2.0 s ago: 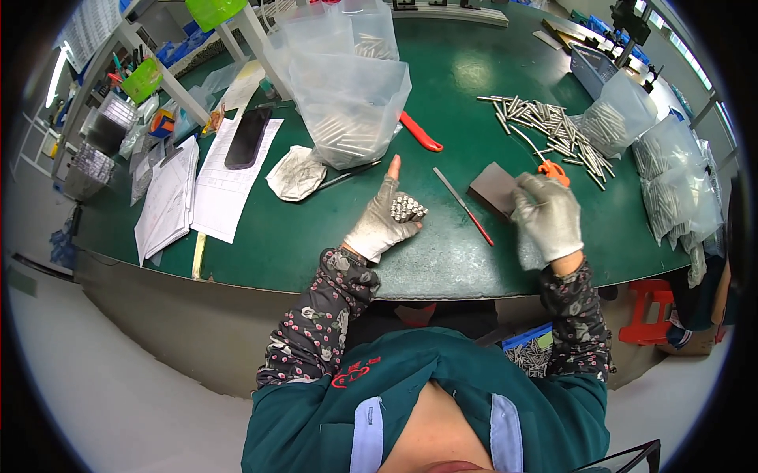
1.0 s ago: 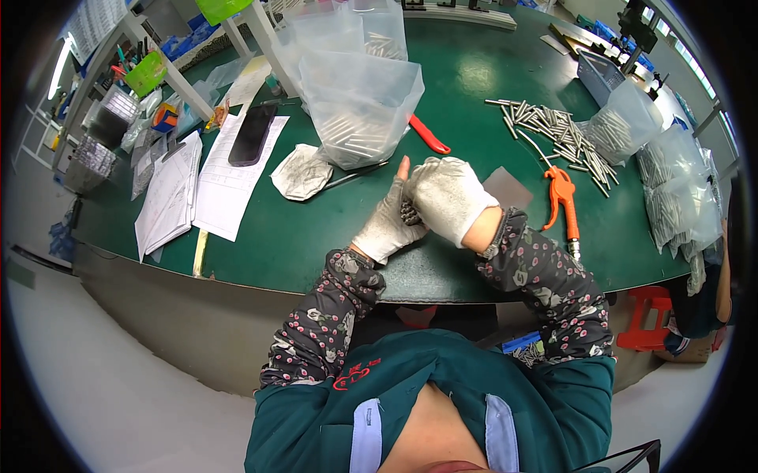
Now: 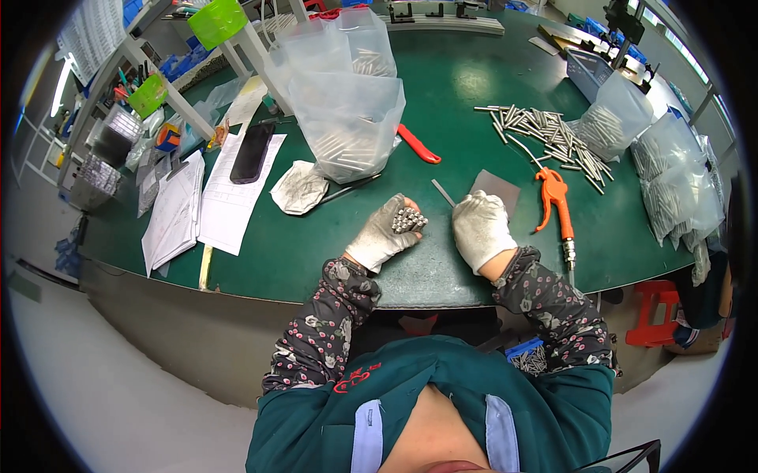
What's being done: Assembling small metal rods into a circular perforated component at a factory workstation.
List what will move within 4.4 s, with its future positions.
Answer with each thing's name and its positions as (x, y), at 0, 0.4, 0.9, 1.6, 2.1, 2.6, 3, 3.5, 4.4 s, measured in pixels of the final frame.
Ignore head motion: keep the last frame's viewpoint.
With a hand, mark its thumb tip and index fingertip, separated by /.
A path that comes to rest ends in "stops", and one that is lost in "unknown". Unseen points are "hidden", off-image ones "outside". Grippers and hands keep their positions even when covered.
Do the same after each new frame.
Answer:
thin metal file with red handle: (455, 206) (456, 197) (426, 230) (426, 231) (438, 207) (444, 220) (430, 205) (413, 201) (418, 196)
left hand: (420, 241)/(417, 214) (421, 241)/(417, 214) (423, 237)/(416, 216) (422, 238)/(415, 218) (421, 240)/(415, 211) (418, 241)/(393, 172) stops
right hand: (467, 220)/(471, 213) (467, 205)/(463, 194) (444, 263)/(423, 227) (443, 264)/(423, 227) (449, 239)/(435, 203) (454, 235)/(444, 211) (432, 200)/(443, 195) (410, 203)/(425, 188) (417, 198)/(432, 184)

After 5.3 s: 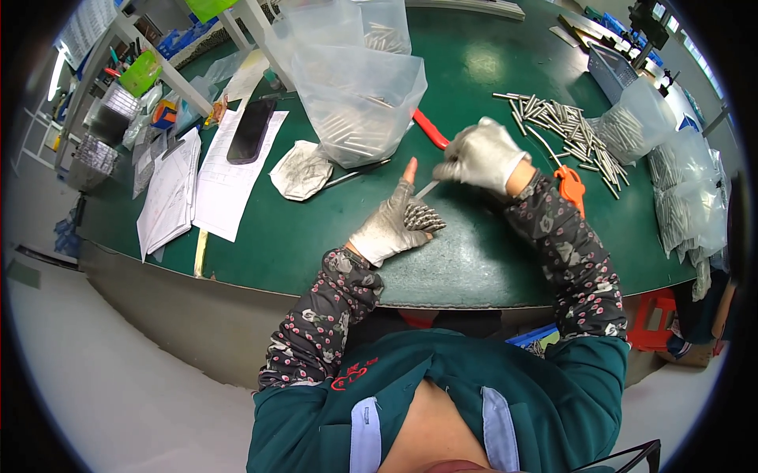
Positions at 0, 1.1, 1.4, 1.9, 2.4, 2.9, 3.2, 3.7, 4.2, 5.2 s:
thin metal file with red handle: (443, 179) (446, 174) (449, 177) (446, 174) (434, 199) (438, 191) (434, 202) (445, 176) (453, 156) (453, 156)
gray-brown sanding block: (508, 189) (508, 189) (508, 189) (508, 189) (508, 189) (508, 189) (508, 189) (508, 189) (508, 189) (423, 221)
right hand: (430, 184)/(450, 174) (439, 185)/(460, 172) (443, 181)/(462, 169) (438, 183)/(454, 171) (433, 191)/(452, 181) (440, 190)/(459, 179) (438, 198)/(457, 184) (442, 178)/(460, 166) (548, 173)/(559, 169) (436, 225)/(432, 202)

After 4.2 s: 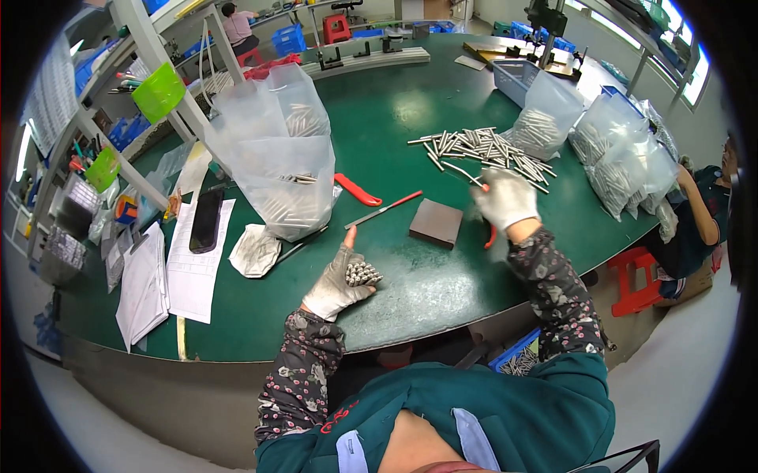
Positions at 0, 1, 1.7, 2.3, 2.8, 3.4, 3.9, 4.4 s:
gray-brown sanding block: (436, 222) (364, 268) (363, 256) (400, 212) (415, 221) stops
orange air blow gun: (490, 210) (490, 210) (490, 210) (490, 210) (492, 199) (500, 284) (462, 272) (457, 267)
left hand: (371, 299)/(350, 229) (378, 291)/(347, 226) (380, 288)/(341, 219) (375, 290)/(342, 220) (369, 284)/(357, 230) (373, 282)/(373, 260) stops
right hand: (471, 194)/(481, 187) (376, 269)/(367, 251) (376, 251)/(372, 237) (393, 234)/(393, 204) (508, 225)/(516, 218) (508, 324)/(476, 290) (489, 301)/(489, 283) (480, 294)/(481, 273)

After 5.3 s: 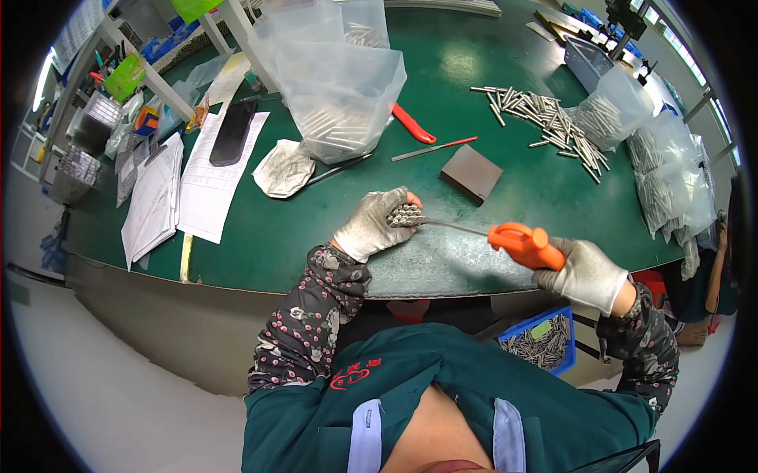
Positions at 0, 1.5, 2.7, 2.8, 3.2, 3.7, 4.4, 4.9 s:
bundle of small metal rods: (404, 216) (403, 216) (402, 216) (402, 216) (403, 216) (400, 216) (392, 209) (384, 217)
orange air blow gun: (522, 245) (522, 238) (501, 240) (501, 238) (528, 210) (554, 180) (531, 177) (531, 177)
left hand: (414, 233)/(417, 211) (409, 236)/(409, 214) (409, 237)/(408, 179) (409, 237)/(409, 177) (408, 236)/(408, 174) (408, 237)/(410, 177) (410, 233)/(400, 170) (404, 239)/(357, 160)
right hand: (535, 277)/(537, 257) (532, 274)/(534, 255) (516, 271)/(517, 250) (514, 273)/(515, 251) unknown

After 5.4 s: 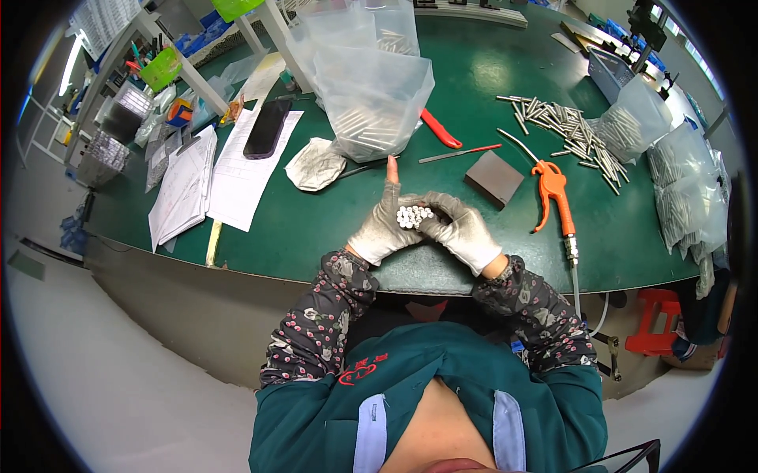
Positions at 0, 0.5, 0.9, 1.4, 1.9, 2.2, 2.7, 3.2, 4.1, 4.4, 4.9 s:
bundle of small metal rods: (413, 216) (417, 214) (412, 213) (406, 212) (400, 212) (397, 211) (378, 205) (378, 209) (408, 209) (401, 210) (401, 211)
left hand: (431, 237)/(384, 159) (429, 232)/(388, 158) (427, 232)/(392, 159) (432, 225)/(387, 159) (428, 225)/(423, 196) (406, 231)/(406, 188) (395, 225)/(380, 175) (390, 227)/(382, 179) (424, 228)/(416, 183) (420, 234)/(416, 181) (422, 233)/(403, 164)
right hand: (419, 227)/(420, 200) (425, 221)/(427, 199) (428, 211)/(427, 192) (412, 209)/(408, 199) (415, 208)/(417, 197) (520, 173)/(518, 164) (640, 319)/(640, 315) (720, 286)/(724, 286) (426, 230)/(434, 200) (406, 216)/(408, 197) (409, 217)/(409, 193)

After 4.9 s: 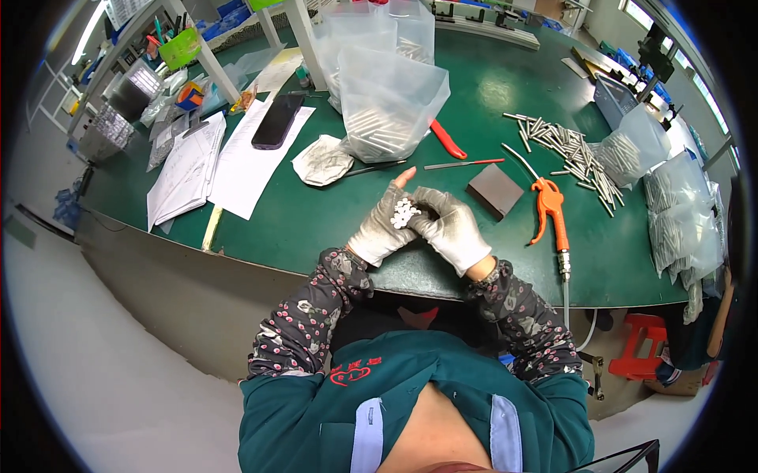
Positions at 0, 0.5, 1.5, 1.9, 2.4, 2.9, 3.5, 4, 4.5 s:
gray-brown sanding block: (495, 190) (495, 190) (495, 190) (495, 190) (495, 190) (487, 187) (431, 209) (488, 191) (496, 198)
left hand: (421, 236)/(410, 167) (423, 234)/(395, 165) (425, 226)/(384, 162) (423, 220)/(394, 165) (421, 229)/(393, 161) (419, 231)/(400, 164) (420, 227)/(406, 164) (422, 233)/(405, 164) (422, 237)/(399, 167)
right hand: (411, 218)/(413, 196) (408, 224)/(415, 195) (411, 204)/(406, 194) (413, 199)/(410, 189) (456, 181)/(455, 175) (477, 210)/(494, 168) (442, 214)/(446, 188) (482, 206)/(492, 180) (411, 224)/(412, 202)

